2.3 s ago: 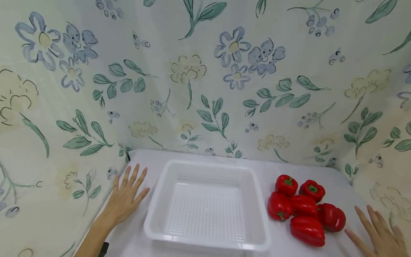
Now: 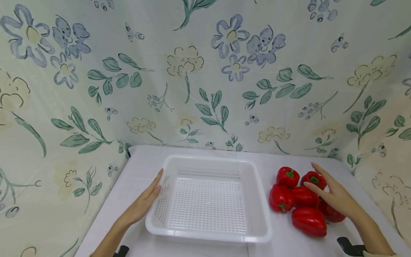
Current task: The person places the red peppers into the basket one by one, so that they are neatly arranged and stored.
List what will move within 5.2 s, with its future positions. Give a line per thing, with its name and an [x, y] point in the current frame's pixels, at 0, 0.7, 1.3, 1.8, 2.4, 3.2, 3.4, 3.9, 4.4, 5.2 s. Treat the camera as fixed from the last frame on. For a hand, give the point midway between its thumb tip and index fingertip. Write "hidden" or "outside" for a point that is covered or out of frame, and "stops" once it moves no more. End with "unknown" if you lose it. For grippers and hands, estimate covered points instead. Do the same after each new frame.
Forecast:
red bell pepper: [288, 178] [288, 178] [287, 176] [286, 177] [287, 172] [260, 156] [252, 157] [217, 164] [190, 175] [181, 179]
right hand: [314, 174] [298, 174] [291, 176] [289, 176] [290, 168] [264, 152] [255, 152] [219, 160] [190, 171] [180, 176]

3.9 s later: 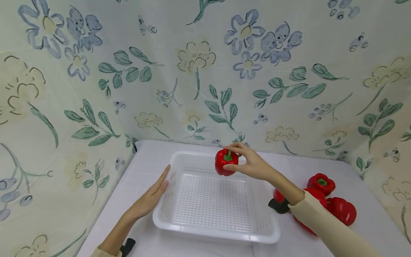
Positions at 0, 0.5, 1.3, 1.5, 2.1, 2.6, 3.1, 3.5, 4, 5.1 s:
red bell pepper: [226, 162] [198, 172] [188, 176] stops
right hand: [228, 159] [198, 169] [187, 173] [186, 173] [186, 173] [204, 161] [268, 146] [318, 154] [330, 173] [328, 180]

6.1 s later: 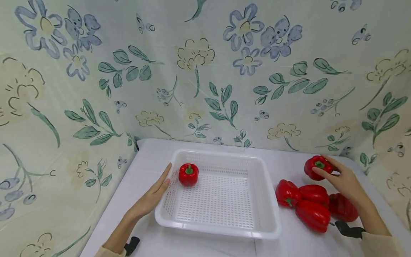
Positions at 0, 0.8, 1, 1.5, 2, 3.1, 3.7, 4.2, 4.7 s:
red bell pepper: [318, 168] [282, 148] [267, 148] [235, 155] [214, 168] [208, 175] stops
right hand: [324, 162] [287, 143] [271, 144] [237, 151] [214, 165] [206, 172] [207, 172] [215, 163] [256, 149]

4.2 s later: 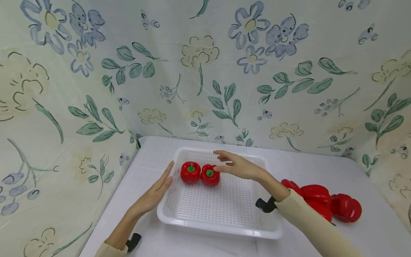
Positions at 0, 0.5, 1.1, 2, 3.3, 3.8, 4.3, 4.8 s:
red bell pepper: [346, 208] [346, 208] [346, 208] [346, 207] [345, 193] [344, 184] [339, 177] [318, 160]
right hand: [218, 162] [259, 148] [319, 163] [359, 199] [355, 188] [351, 178] [345, 172] [326, 156]

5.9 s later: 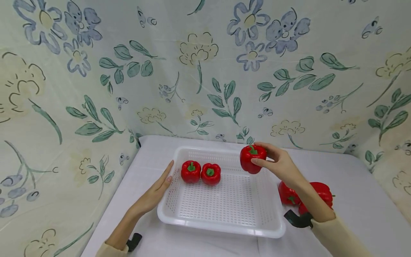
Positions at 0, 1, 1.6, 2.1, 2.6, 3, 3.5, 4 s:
red bell pepper: [252, 158] [233, 165] [233, 175] stops
right hand: [259, 152] [235, 159] [233, 170] [234, 173] stops

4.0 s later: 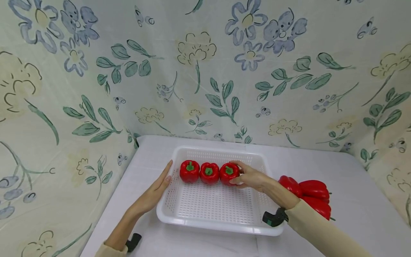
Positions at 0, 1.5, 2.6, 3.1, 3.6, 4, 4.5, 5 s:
long red bell pepper: [314, 189] [314, 189] [314, 189] [314, 189] [315, 186] [318, 184] [316, 174] [303, 160]
right hand: [232, 173] [295, 161] [338, 189] [329, 195] [329, 185] [332, 181] [327, 170] [310, 154]

